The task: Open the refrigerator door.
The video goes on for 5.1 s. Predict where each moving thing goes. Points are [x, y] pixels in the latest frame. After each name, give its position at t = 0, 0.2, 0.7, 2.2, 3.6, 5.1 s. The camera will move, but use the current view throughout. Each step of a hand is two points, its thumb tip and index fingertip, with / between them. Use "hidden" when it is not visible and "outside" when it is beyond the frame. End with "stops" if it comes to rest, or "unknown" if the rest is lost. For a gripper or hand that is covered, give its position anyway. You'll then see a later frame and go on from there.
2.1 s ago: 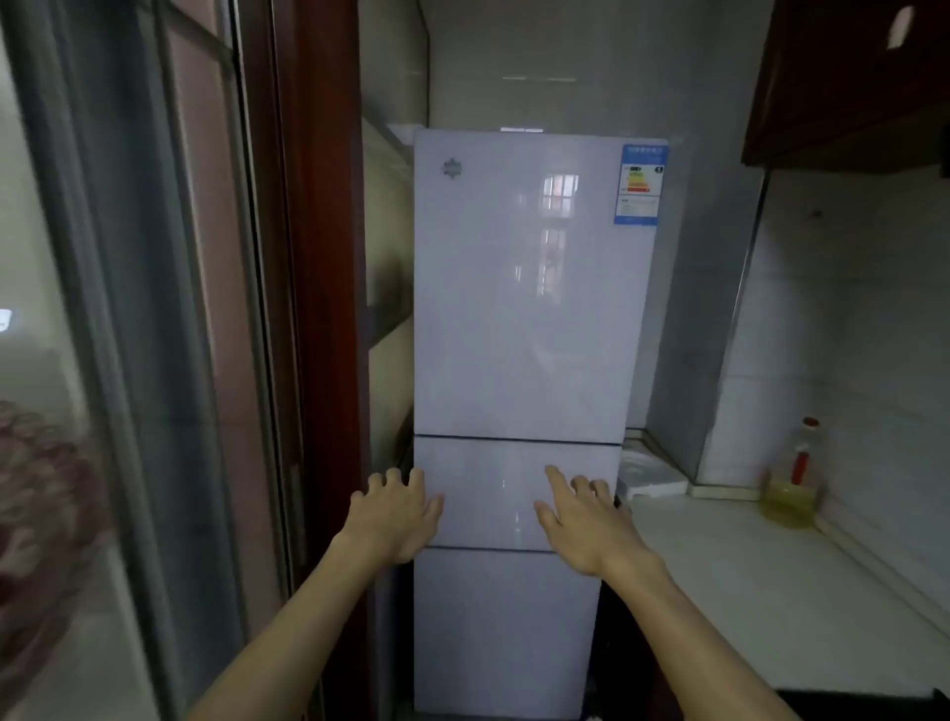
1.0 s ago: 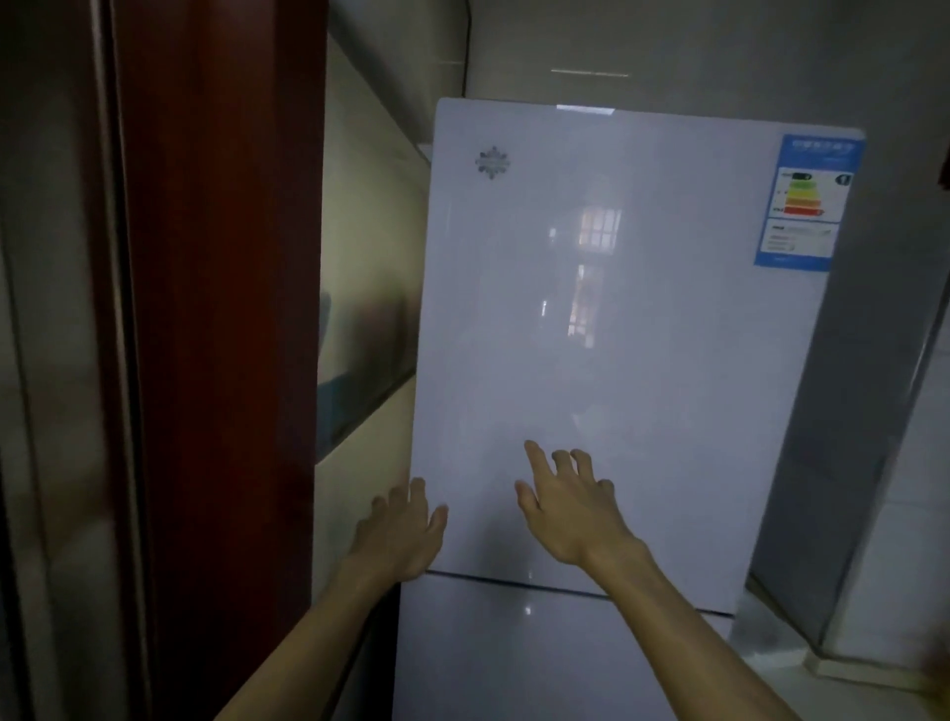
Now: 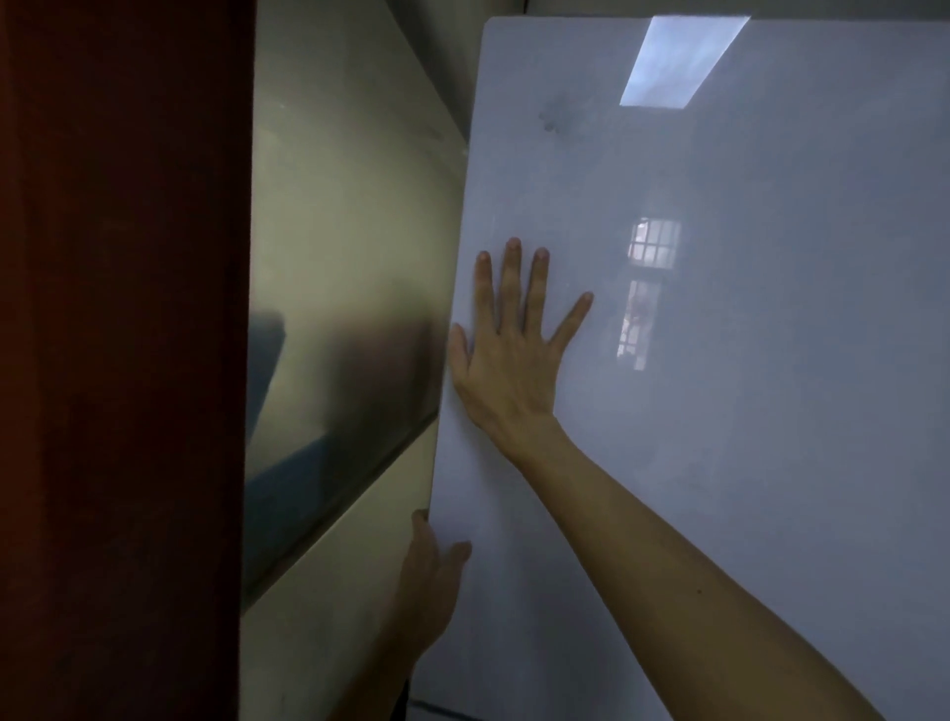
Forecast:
white upper refrigerator door: [712, 387] [701, 383] [700, 389] [766, 425] hidden hidden
left hand: [471, 533]/[422, 503] [470, 542]/[431, 506] [469, 537]/[446, 510] [440, 616]/[424, 578] unknown

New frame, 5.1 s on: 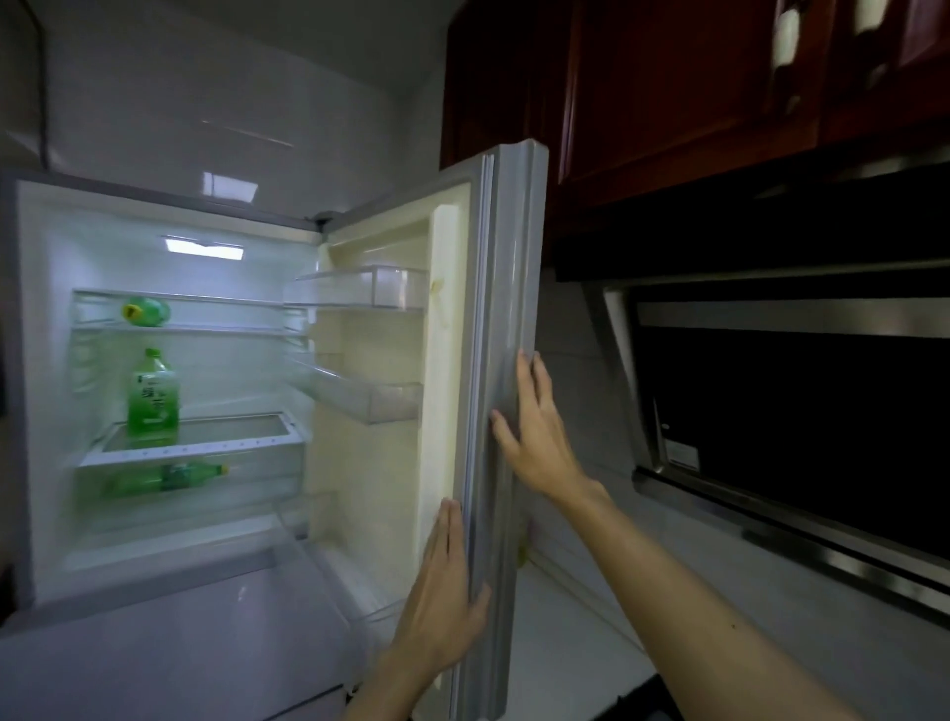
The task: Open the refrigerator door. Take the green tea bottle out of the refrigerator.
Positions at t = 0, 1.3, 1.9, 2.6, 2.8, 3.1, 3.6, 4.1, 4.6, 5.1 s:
white upper refrigerator door: [423, 416] [446, 400] [448, 400] [456, 395] [462, 398] [405, 364] stops
left hand: [486, 570]/[453, 495] [556, 541]/[530, 469] [561, 544]/[531, 471] [559, 551]/[534, 471] [533, 532]/[514, 467] [444, 506]/[431, 458] [196, 524]/[185, 511] [107, 508]/[88, 510] [104, 478]/[82, 475] [129, 448]/[116, 444]
right hand: [492, 411]/[524, 347] [536, 414]/[572, 352] [538, 415]/[572, 352] [539, 416]/[573, 353] [541, 426]/[564, 375] [479, 481]/[477, 455] [275, 494]/[286, 459] [203, 482]/[216, 454] [210, 456]/[221, 432] [188, 428]/[198, 409]

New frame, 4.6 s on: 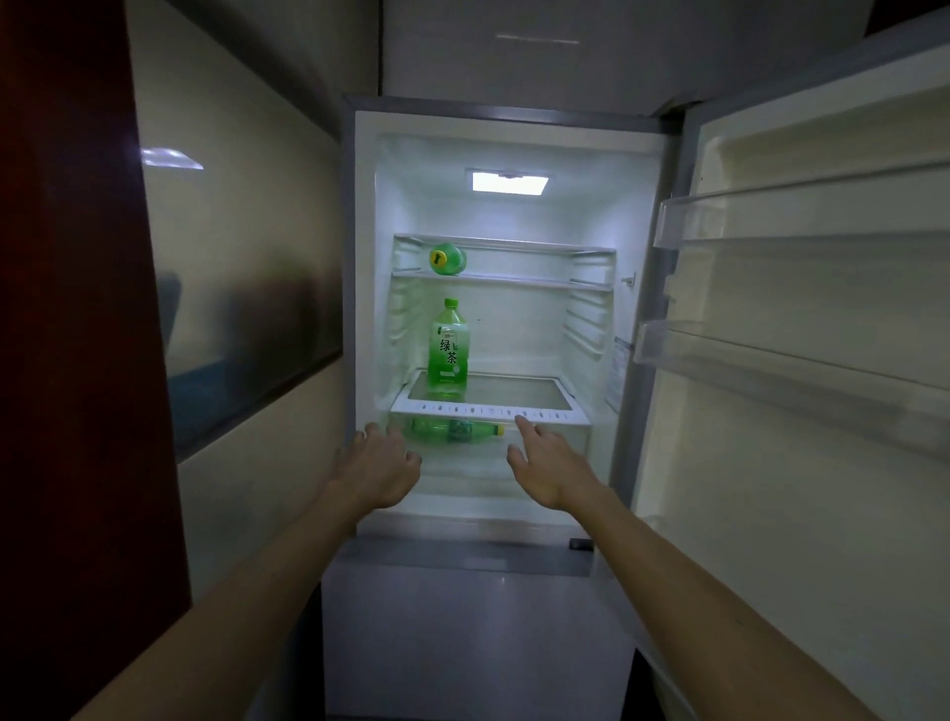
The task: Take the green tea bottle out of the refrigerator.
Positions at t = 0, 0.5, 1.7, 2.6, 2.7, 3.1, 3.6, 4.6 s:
large green tea bottle: [448, 346] [448, 346] [449, 347] [450, 340] [449, 340] [449, 355] [453, 367] [424, 473]
green bottle cap: [451, 303] [451, 303] [450, 301] [453, 286] [452, 285] [456, 292] [459, 293] [432, 334]
left hand: [409, 449]/[392, 437] [430, 408]/[419, 400] [438, 361]/[440, 365] [426, 353]/[450, 355] [422, 353]/[443, 353] [417, 360]/[438, 370] [419, 373]/[442, 389] [366, 476]/[404, 509]
right hand: [510, 444]/[520, 411] [482, 395]/[492, 373] [440, 335]/[459, 315] [442, 324]/[461, 306] [441, 324]/[460, 306] [440, 333]/[465, 313] [443, 345]/[469, 316] [402, 435]/[450, 371]

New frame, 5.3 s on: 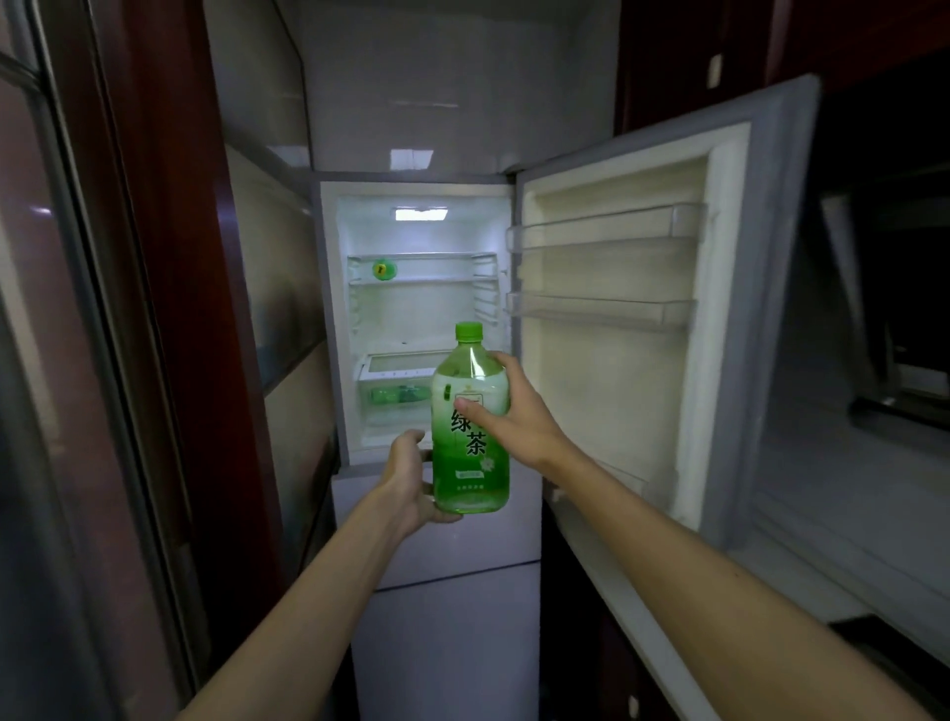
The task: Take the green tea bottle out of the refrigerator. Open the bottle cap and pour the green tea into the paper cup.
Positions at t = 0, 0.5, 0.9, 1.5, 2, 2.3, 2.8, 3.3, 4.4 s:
large green tea bottle: [471, 428] [617, 483] [949, 586] outside hidden hidden hidden hidden hidden
green bottle cap: [469, 332] [623, 362] outside outside hidden hidden hidden hidden hidden
left hand: [425, 439]/[452, 455] [567, 487]/[591, 505] [845, 569]/[905, 611] outside unknown
right hand: [455, 401]/[477, 359] [610, 459]/[637, 392] outside outside unknown

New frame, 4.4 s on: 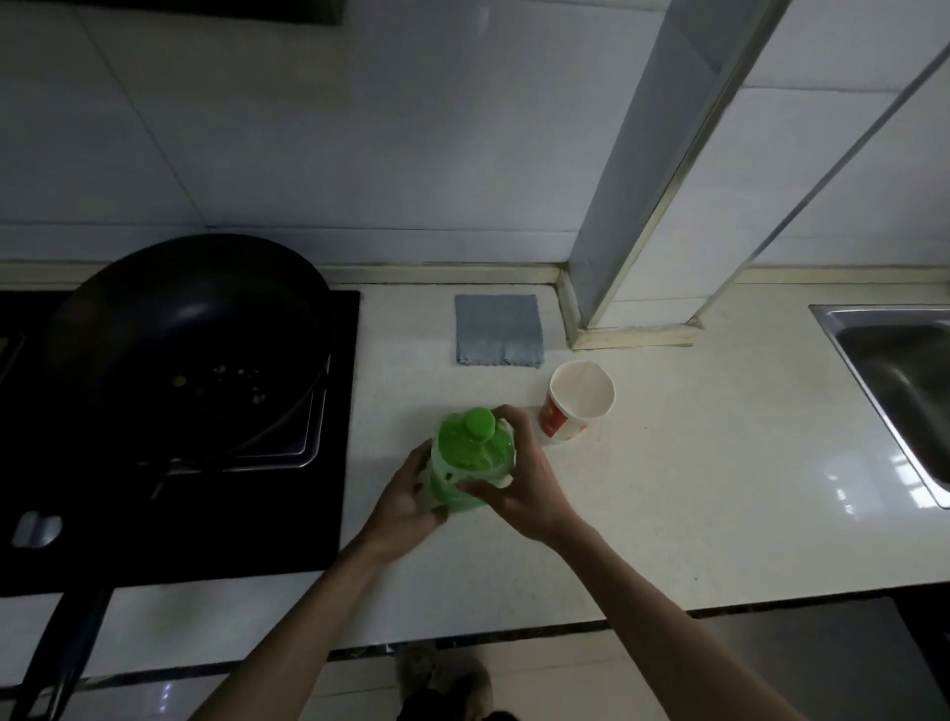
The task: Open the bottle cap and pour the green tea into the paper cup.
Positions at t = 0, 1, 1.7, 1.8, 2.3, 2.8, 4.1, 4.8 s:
green bottle cap: [478, 422] hidden hidden hidden hidden hidden hidden [580, 502]
left hand: [445, 515]/[443, 446] [503, 490]/[467, 420] [500, 493]/[471, 418] [500, 493]/[470, 414] [497, 494]/[467, 417] [495, 496]/[469, 418] [497, 495]/[467, 415] [496, 501]/[464, 423]
right hand: [458, 476]/[489, 412] [445, 411]/[489, 436] [473, 452]/[449, 409] [458, 457]/[448, 403] [461, 448]/[443, 409] [442, 434]/[461, 398] [475, 448]/[448, 419] [568, 517]/[574, 507]

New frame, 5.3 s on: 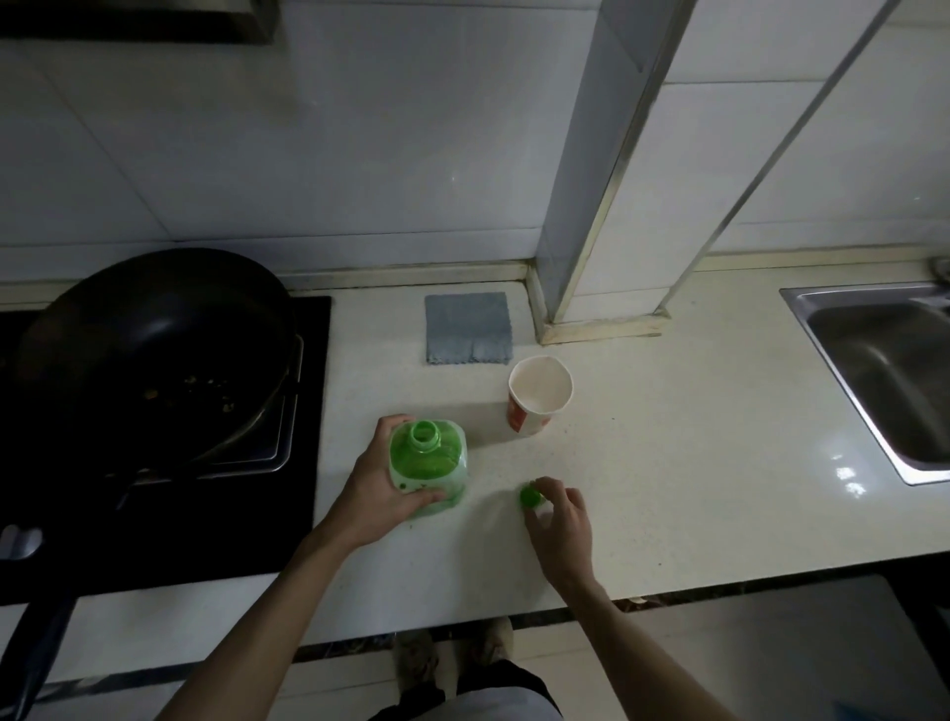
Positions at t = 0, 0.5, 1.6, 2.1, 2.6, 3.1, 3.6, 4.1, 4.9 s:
large green tea bottle: [427, 464] [428, 463] [428, 456] [452, 391] [470, 388] [461, 391] [460, 386] stops
left hand: [451, 498]/[419, 424] [454, 497]/[421, 421] [440, 507]/[420, 437] [432, 452]/[421, 369] [436, 429]/[434, 357] [422, 427]/[420, 360] [416, 422]/[417, 351] [412, 417]/[415, 348] [420, 404]/[417, 337]
right hand: [523, 512]/[532, 491] [462, 499]/[492, 443] [425, 480]/[456, 412] [468, 411]/[512, 360] [461, 409]/[509, 369] [448, 398]/[487, 372] [450, 391]/[483, 368] stops

